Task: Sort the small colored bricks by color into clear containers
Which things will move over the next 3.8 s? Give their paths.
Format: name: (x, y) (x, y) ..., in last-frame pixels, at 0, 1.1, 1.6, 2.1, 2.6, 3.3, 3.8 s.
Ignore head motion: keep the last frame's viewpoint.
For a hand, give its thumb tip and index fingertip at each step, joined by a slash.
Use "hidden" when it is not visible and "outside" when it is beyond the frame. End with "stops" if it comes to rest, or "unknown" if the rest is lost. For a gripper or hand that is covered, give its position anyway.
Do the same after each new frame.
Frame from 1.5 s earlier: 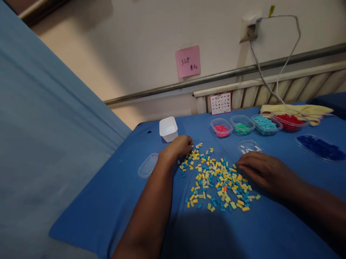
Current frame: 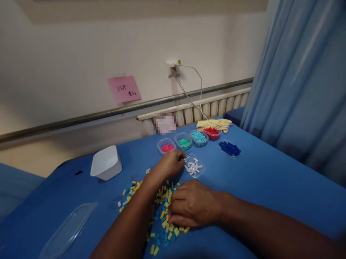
small white brick: (119, 204) (119, 204) hidden hidden hidden (166, 208) (193, 169)
left hand: (182, 163)/(185, 162) (122, 206)/(129, 199) (124, 218)/(130, 219) (130, 214)/(134, 218) (132, 213)/(136, 215) (176, 202)/(174, 192) (164, 200)/(166, 202)
right hand: (167, 227)/(175, 213) (190, 182)/(186, 163) (189, 193)/(183, 183) (186, 203)/(179, 197) (186, 203)/(180, 201) (176, 205)/(173, 203) (200, 167)/(198, 164)

